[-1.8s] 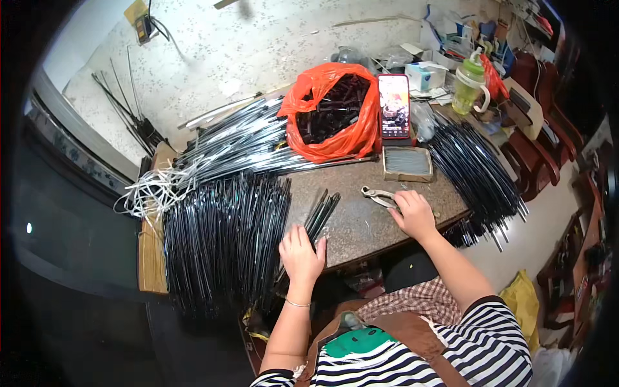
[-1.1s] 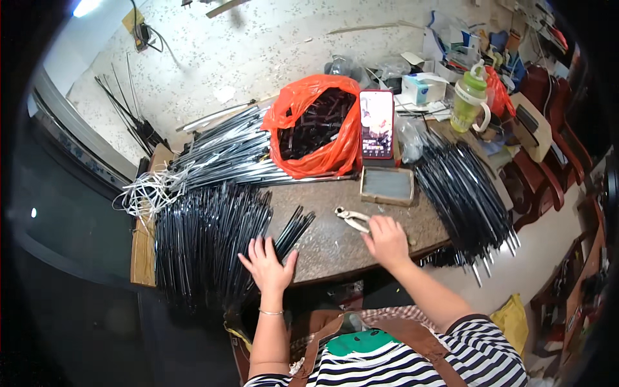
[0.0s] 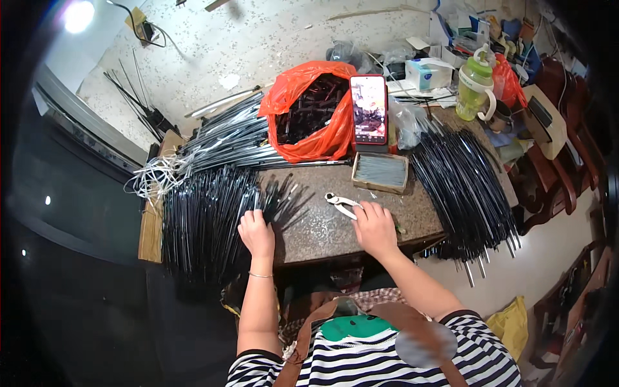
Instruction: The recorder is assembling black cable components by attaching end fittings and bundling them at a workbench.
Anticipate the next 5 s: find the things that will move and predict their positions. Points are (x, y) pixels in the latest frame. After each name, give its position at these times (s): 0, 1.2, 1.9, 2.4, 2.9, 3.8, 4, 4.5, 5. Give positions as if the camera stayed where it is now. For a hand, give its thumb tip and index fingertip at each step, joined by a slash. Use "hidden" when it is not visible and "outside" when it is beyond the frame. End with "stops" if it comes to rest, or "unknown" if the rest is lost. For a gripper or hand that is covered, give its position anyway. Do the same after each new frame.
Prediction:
bundle of black umbrella ribs: (263, 221) (311, 213) (313, 248) (300, 244) (285, 231) (312, 188) (307, 189) (309, 234) (330, 227)
left hand: (275, 232)/(267, 225) (313, 257)/(311, 245) (328, 334)/(327, 331) (259, 278)/(271, 279) (262, 253)/(281, 244) (215, 217)/(221, 220) (225, 221)/(237, 218) (317, 275)/(329, 273) (332, 273)/(329, 261)
right hand: (363, 234)/(364, 219) (265, 224)/(273, 213) (327, 286)/(328, 299) (333, 296)/(332, 307) (308, 311)/(303, 303) (331, 252)/(322, 250) (320, 257)/(312, 256) (326, 232)/(337, 190) (317, 194)/(318, 201)

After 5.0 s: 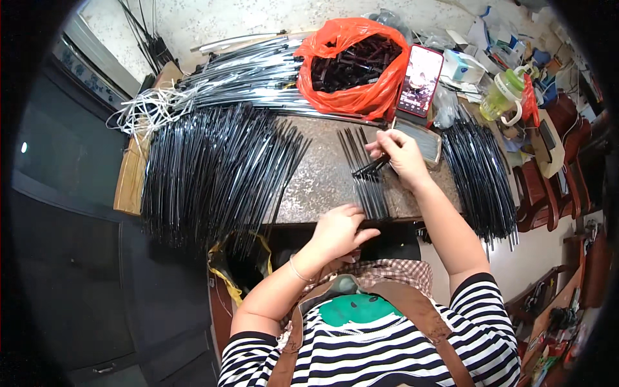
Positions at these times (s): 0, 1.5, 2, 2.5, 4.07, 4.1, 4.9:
bundle of black umbrella ribs: (368, 184) (354, 170) (359, 173) (367, 178) (364, 176) (365, 174) (358, 181)
left hand: (374, 235)/(373, 220) (359, 194)/(363, 181) (358, 199)/(377, 183) (372, 195)/(379, 190) (389, 175)/(397, 171) (388, 171)/(395, 167) (387, 185)/(391, 180)
right hand: (386, 141)/(381, 149) (383, 206)/(382, 212) (394, 207)/(395, 213) (395, 211)/(399, 205) (428, 153)/(430, 149) (428, 154)/(429, 150) (400, 182)/(394, 168)

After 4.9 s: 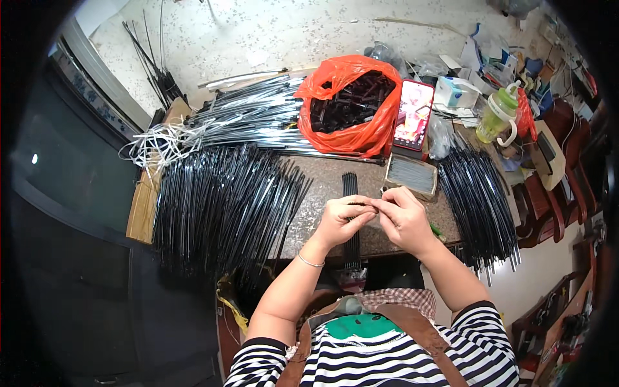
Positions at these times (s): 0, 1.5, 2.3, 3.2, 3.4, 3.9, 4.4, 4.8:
bundle of black umbrella ribs: (351, 223) (358, 242) (342, 273) (335, 274) (334, 274) (332, 277) (328, 279) (328, 281)
thin metal tie wire: (372, 206) hidden (331, 310) (320, 323) (317, 326) (316, 326) (311, 325) (310, 324)
left hand: (378, 225)/(382, 221) (370, 309)/(397, 291) (353, 296)/(362, 275) unknown
right hand: (389, 223)/(383, 211) (358, 234)/(350, 210) (419, 195)/(421, 193) (385, 244)/(380, 235) (386, 242)/(384, 236) (375, 243)/(376, 240) (393, 243)/(386, 238) (382, 245)/(379, 241)

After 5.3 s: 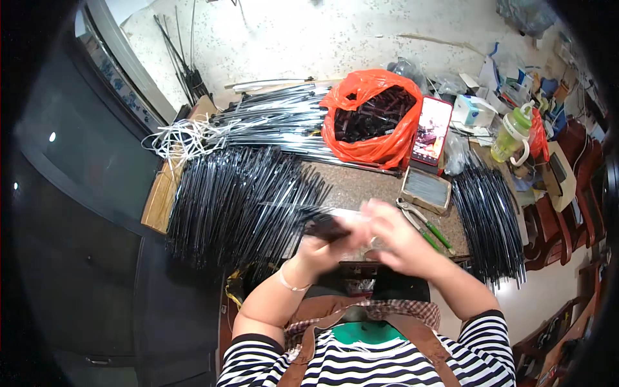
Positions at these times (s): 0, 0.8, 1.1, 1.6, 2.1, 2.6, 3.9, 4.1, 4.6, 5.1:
bundle of black umbrella ribs: (327, 229) (452, 154) (447, 172) (435, 260) (411, 264) (408, 250) (419, 236) (415, 217) (421, 200) (418, 239)
metal umbrella shaft with black cap: hidden hidden (286, 98) (386, 273) (382, 271) (387, 248) (416, 219) (418, 201) (420, 183) (414, 222)
thin metal tie wire: (295, 207) hidden hidden (414, 238) (389, 243) (410, 217) (432, 172) (415, 150) (429, 118) (433, 189)
left hand: (367, 255)/(369, 252) (313, 119)/(316, 112) (242, 70)/(200, 50) (385, 232)/(383, 183) (386, 253)/(377, 214) (408, 271)/(396, 217) (409, 211)/(437, 170) (416, 182)/(403, 130) (445, 187)/(427, 138) (435, 258)/(412, 178)
right hand: (381, 263)/(372, 240) (451, 169)/(440, 146) (446, 174)/(435, 154) (458, 240)/(435, 203) (418, 245)/(409, 226) (414, 239)/(419, 199) (471, 208)/(450, 154) (466, 198)/(457, 157) (444, 179)/(453, 145) (434, 240)/(437, 218)

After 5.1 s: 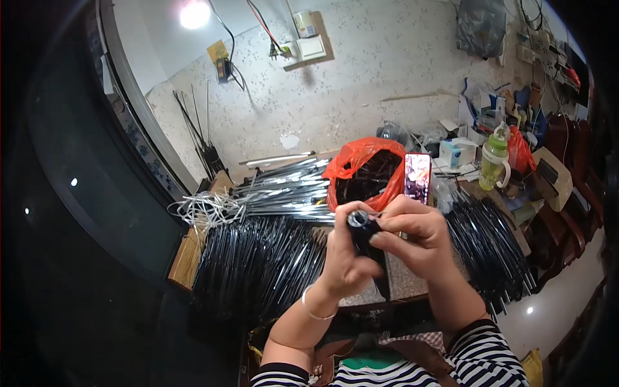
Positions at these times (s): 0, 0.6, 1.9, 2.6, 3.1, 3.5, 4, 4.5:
bundle of black umbrella ribs: (372, 252) (351, 273) (315, 277) (322, 284) (306, 289) (316, 292) (306, 295) (315, 299)
green-handled pincers: (430, 262) (430, 262) (383, 291) (373, 305) (361, 297) (367, 302) (363, 314) (366, 310)
metal umbrella shaft with black cap: (368, 242) (348, 268) (312, 271) (322, 278) (306, 283) (317, 287) (306, 290) (313, 294)
thin metal tie wire: (375, 221) (357, 273) (327, 275) (337, 282) hidden hidden hidden hidden
left hand: (385, 261)/(367, 217) (375, 271)/(360, 273) (349, 282)/(335, 282) (349, 288)/(335, 284) (334, 295)/(325, 284) (341, 301)/(334, 281) (351, 302)/(331, 292) (355, 299)/(336, 277)
right hand: (380, 249)/(380, 237) (375, 285)/(375, 274) (412, 326)/(414, 317) (400, 338)/(388, 327) (387, 321)/(382, 300) (387, 332)/(383, 307) (383, 339)/(365, 330) (374, 335)/(372, 327)

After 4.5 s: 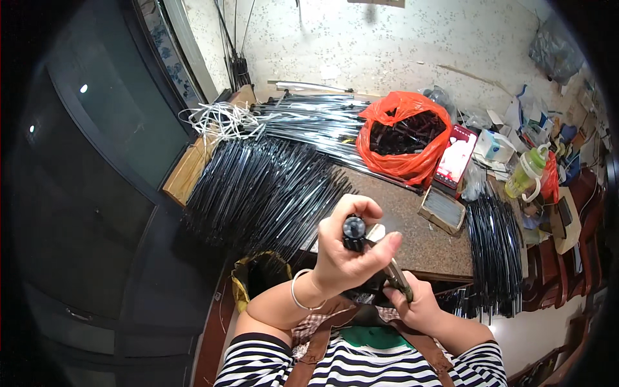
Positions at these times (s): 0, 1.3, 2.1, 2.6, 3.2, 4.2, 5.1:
bundle of black umbrella ribs: (354, 240) (358, 194) (439, 209) (425, 180) (464, 189) (438, 206) (430, 204)
green-handled pincers: (392, 269) (455, 223) stops
metal umbrella shaft with black cap: (354, 232) (365, 198) (440, 206) (430, 146) (494, 179) (431, 152) (431, 164)
black plastic runner sleeve: hidden hidden hidden hidden hidden (462, 60) (439, 138)
left hand: (406, 253)/(387, 217) (319, 172)/(321, 166) (435, 236)/(446, 203) (429, 165)/(425, 147) (411, 136)/(407, 131) (476, 94)/(463, 46) (437, 182)/(432, 153)
right hand: (395, 301)/(394, 291) (479, 191)/(486, 182) (437, 240)/(438, 222) (471, 176)/(477, 156) (484, 186)/(478, 178) (432, 205)/(443, 186) (427, 206)/(440, 195)

